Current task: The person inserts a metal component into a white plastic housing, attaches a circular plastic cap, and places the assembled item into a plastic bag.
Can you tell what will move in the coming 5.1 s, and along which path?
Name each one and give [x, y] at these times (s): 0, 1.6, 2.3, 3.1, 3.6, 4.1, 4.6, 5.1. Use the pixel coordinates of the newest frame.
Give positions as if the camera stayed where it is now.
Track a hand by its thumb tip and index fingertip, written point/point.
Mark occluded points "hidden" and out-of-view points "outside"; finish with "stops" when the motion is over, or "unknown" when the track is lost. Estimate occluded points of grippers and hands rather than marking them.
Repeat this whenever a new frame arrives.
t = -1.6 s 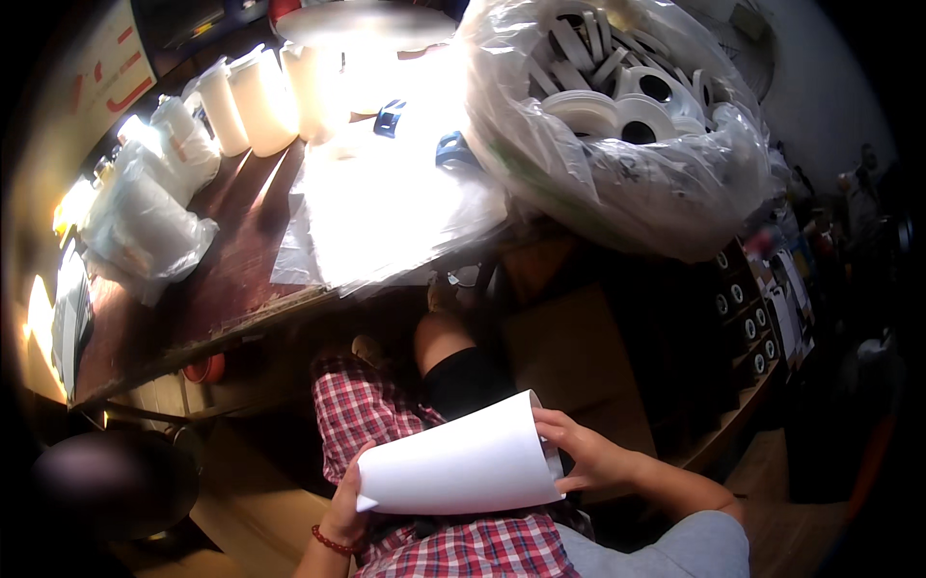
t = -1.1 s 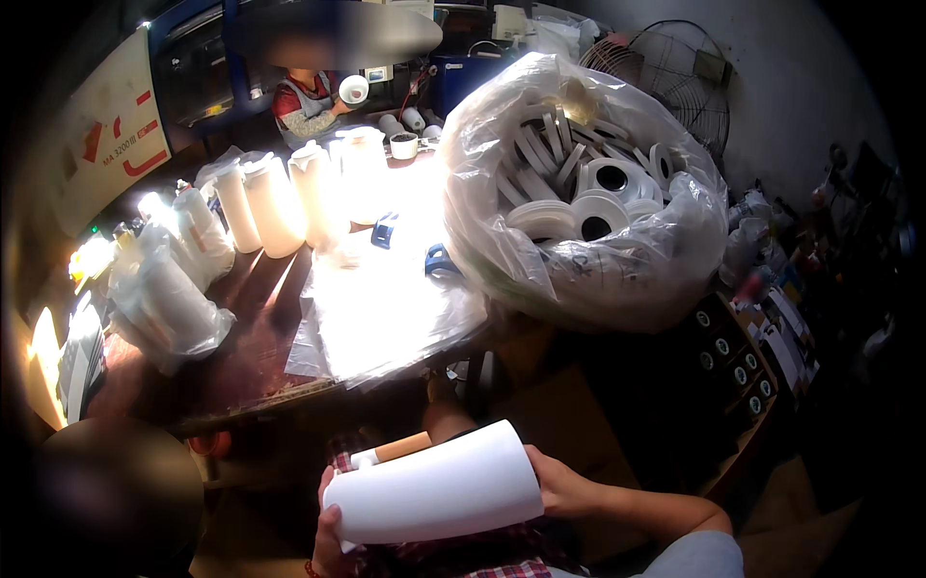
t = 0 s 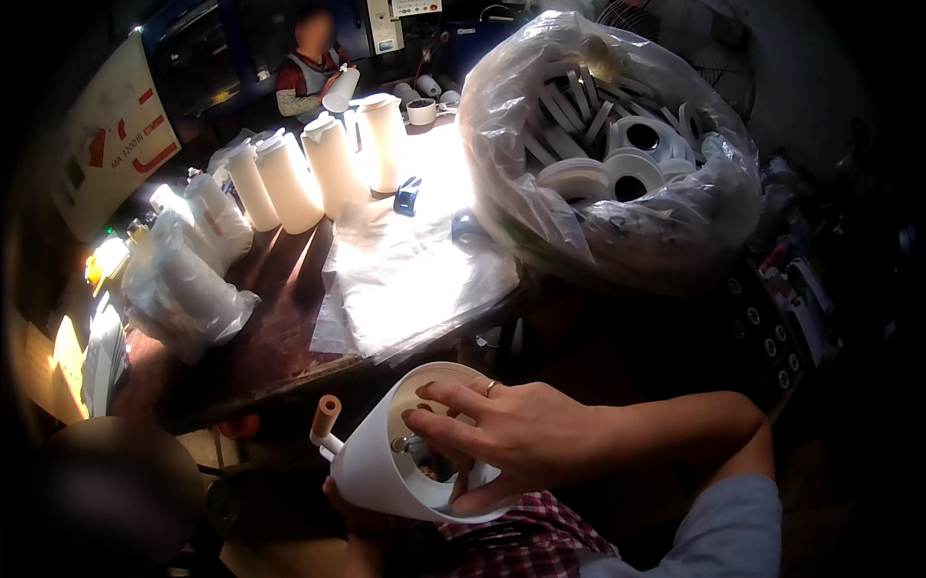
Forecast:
white plastic jug with wooden handle: [405, 451] [390, 418] [368, 467] [360, 458] [355, 480] [352, 485] [364, 454] [344, 481]
shiny metal flask liner: [428, 451] [413, 391] hidden hidden hidden hidden hidden hidden
round white cap with black center: [574, 181] [472, 243] [387, 434] [433, 400] [418, 448] hidden hidden hidden
left hand: [319, 482]/[357, 436] [329, 465]/[353, 436] [328, 485]/[360, 471] [300, 483]/[310, 457] [270, 469]/[306, 446] [351, 550]/[268, 508] [272, 465]/[320, 438] [268, 478]/[299, 455]
right hand: [470, 491]/[426, 403] [496, 274]/[475, 174] [424, 474]/[369, 395] [471, 419]/[411, 359] [460, 462]/[415, 400] [435, 396]/[406, 361] [430, 443]/[400, 382] [459, 484]/[428, 443]

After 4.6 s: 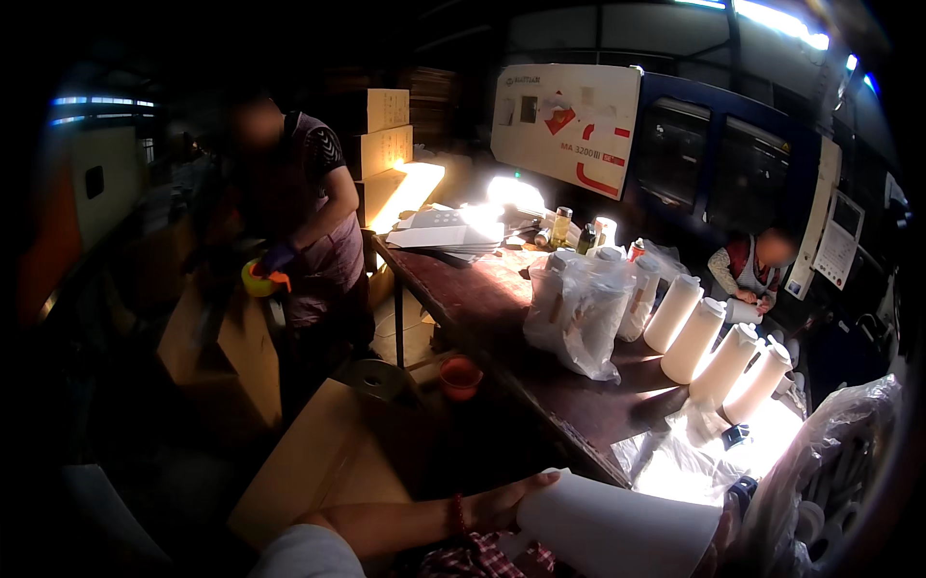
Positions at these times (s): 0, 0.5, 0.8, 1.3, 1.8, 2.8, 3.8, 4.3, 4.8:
white plastic jug with wooden handle: [619, 530] [592, 528] [550, 550] [613, 562] [626, 528] [584, 558] [565, 554] [514, 546] [537, 549]
clear plastic bag: [673, 465] [673, 465] [673, 465] [673, 465] [673, 465] [673, 465] [623, 461] [591, 506] [563, 547]
left hand: [554, 467]/[575, 490] [528, 464]/[550, 479] [501, 484]/[524, 506] outside/[571, 535] [562, 526]/[591, 465] [511, 576]/[504, 556] [616, 488]/[608, 496] [534, 489]/[539, 490] [441, 571]/[443, 569]
right hand: [654, 562]/[681, 523] outside/[663, 560] outside [648, 562]/[630, 570] [673, 570]/[662, 571] [642, 529]/[636, 544] [627, 481]/[621, 484] [618, 520]/[609, 533] outside

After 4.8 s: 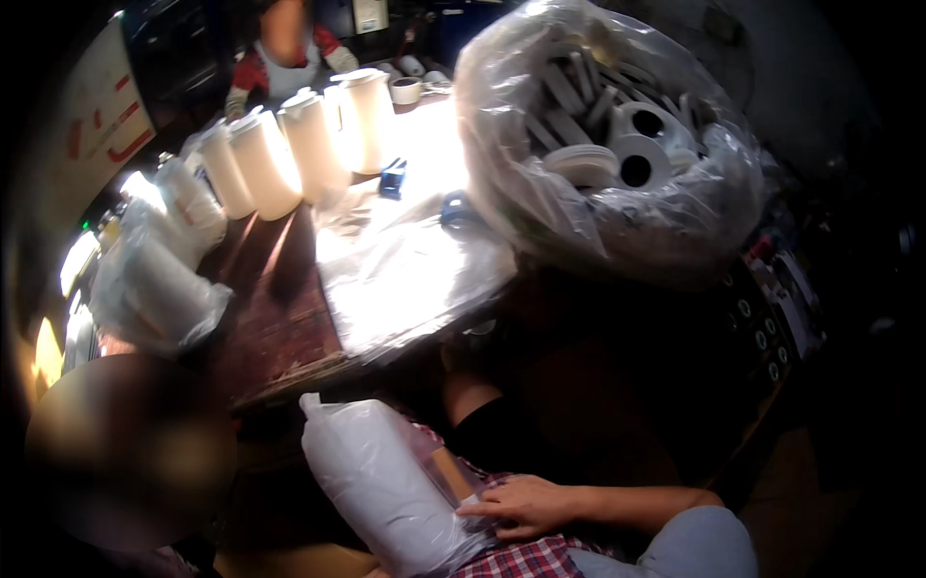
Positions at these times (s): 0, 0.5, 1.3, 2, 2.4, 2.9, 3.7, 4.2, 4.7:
white plastic jug with wooden handle: [388, 484] [309, 489] [167, 322] [159, 326] stops
clear plastic bag: [385, 481] [303, 488] [170, 323] [163, 328] stops
white plastic jug with wooden handle: [226, 171] [226, 171] [226, 171] [215, 178] [200, 237] [355, 401] [411, 474] [398, 482] [391, 501]
left hand: outside [304, 536]/[271, 530] [248, 363]/[223, 348] [250, 367]/[241, 367] [239, 356]/[231, 354] [271, 402]/[247, 386] [336, 422]/[346, 439] [317, 399]/[325, 434] [307, 460]/[310, 411]
right hand: [493, 530]/[455, 505] [391, 489]/[372, 474] [182, 322]/[180, 308] [212, 165]/[206, 151] [215, 199]/[214, 191] [532, 410]/[527, 399] unknown

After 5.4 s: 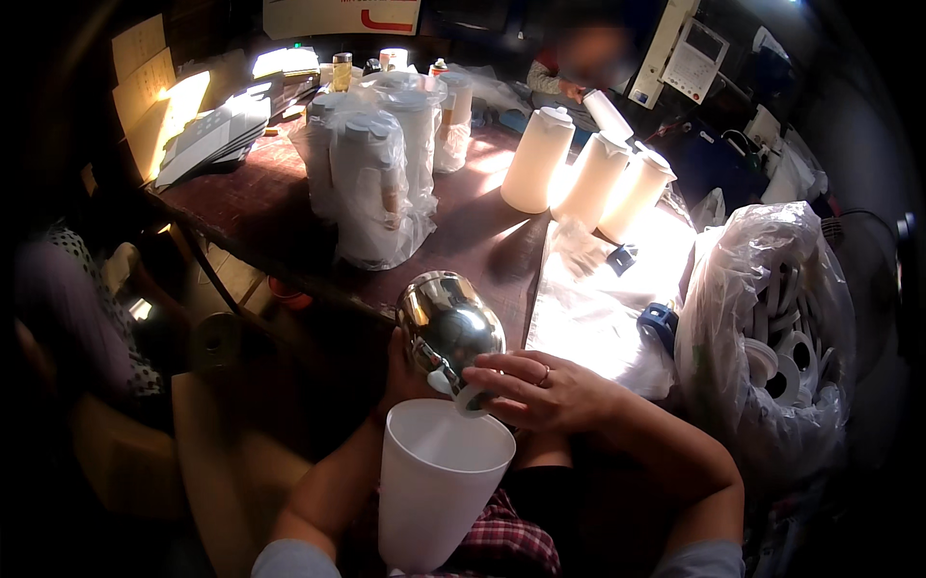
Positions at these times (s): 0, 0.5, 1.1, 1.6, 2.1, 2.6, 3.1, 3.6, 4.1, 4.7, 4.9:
white plastic jug with wooden handle: [437, 484] [437, 484] [489, 488] [529, 525] [541, 530] [551, 495] [531, 472] [504, 443] [514, 461] [515, 471] [518, 479]
shiny metal flask liner: [451, 332] [481, 354] [537, 440] hidden hidden hidden [563, 479] [534, 440] hidden hidden hidden
round white cap with black center: [761, 363] [761, 363] [761, 363] [761, 363] [761, 363] [761, 363] [755, 356] [761, 346] [598, 447] [601, 466] [606, 478]
left hand: [388, 324]/[463, 321] [434, 334]/[485, 339] [482, 413]/[518, 420] [440, 512]/[446, 504] [455, 480]/[480, 488] [466, 489]/[462, 428] [448, 455]/[470, 443] [408, 431]/[451, 429] [391, 447]/[430, 436] [396, 456]/[433, 448] [404, 459]/[444, 452]
right hand: [501, 407]/[487, 398] [505, 322]/[507, 285] [544, 481]/[508, 418] [585, 552]/[585, 507] [584, 566]/[604, 524] [591, 538]/[607, 493] [747, 379]/[756, 360] [801, 343]/[793, 326] [606, 453]/[605, 404] [593, 502]/[603, 426] [601, 523]/[607, 443]

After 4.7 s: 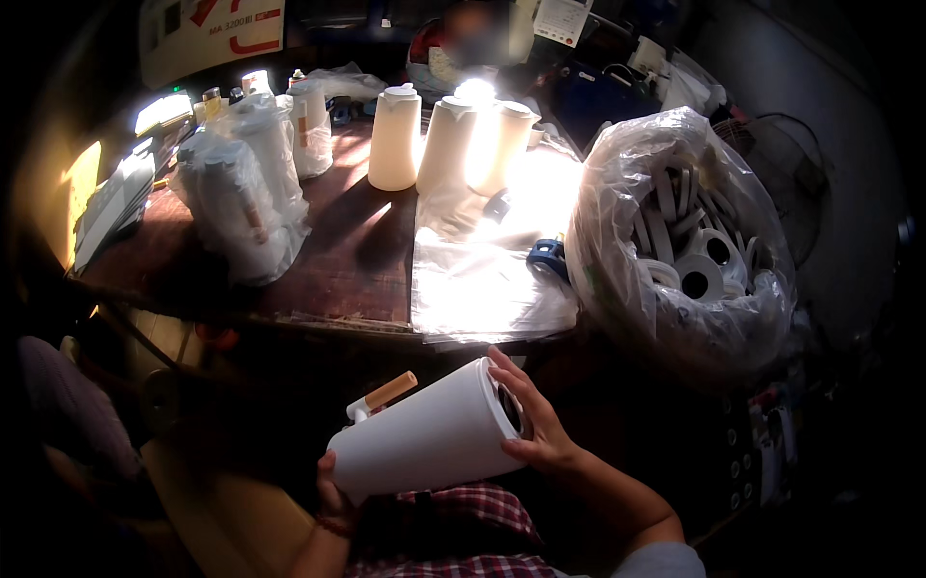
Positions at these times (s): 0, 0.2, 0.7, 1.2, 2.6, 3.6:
white plastic jug with wooden handle: [427, 433] [430, 440] [438, 458] [438, 457] [434, 432] [405, 449]
round white cap with black center: [506, 409] [512, 419] [524, 439] hidden hidden [487, 448]
left hand: [324, 448]/[358, 433] [329, 448]/[367, 435] [341, 455]/[380, 452] [357, 512]/[296, 412] [357, 510]/[300, 390] [294, 436]/[341, 431]
right hand: [502, 446]/[492, 369] [517, 465]/[497, 384] [531, 498]/[509, 414] [538, 383]/[499, 367] [559, 371]/[503, 360] [489, 508]/[472, 421]

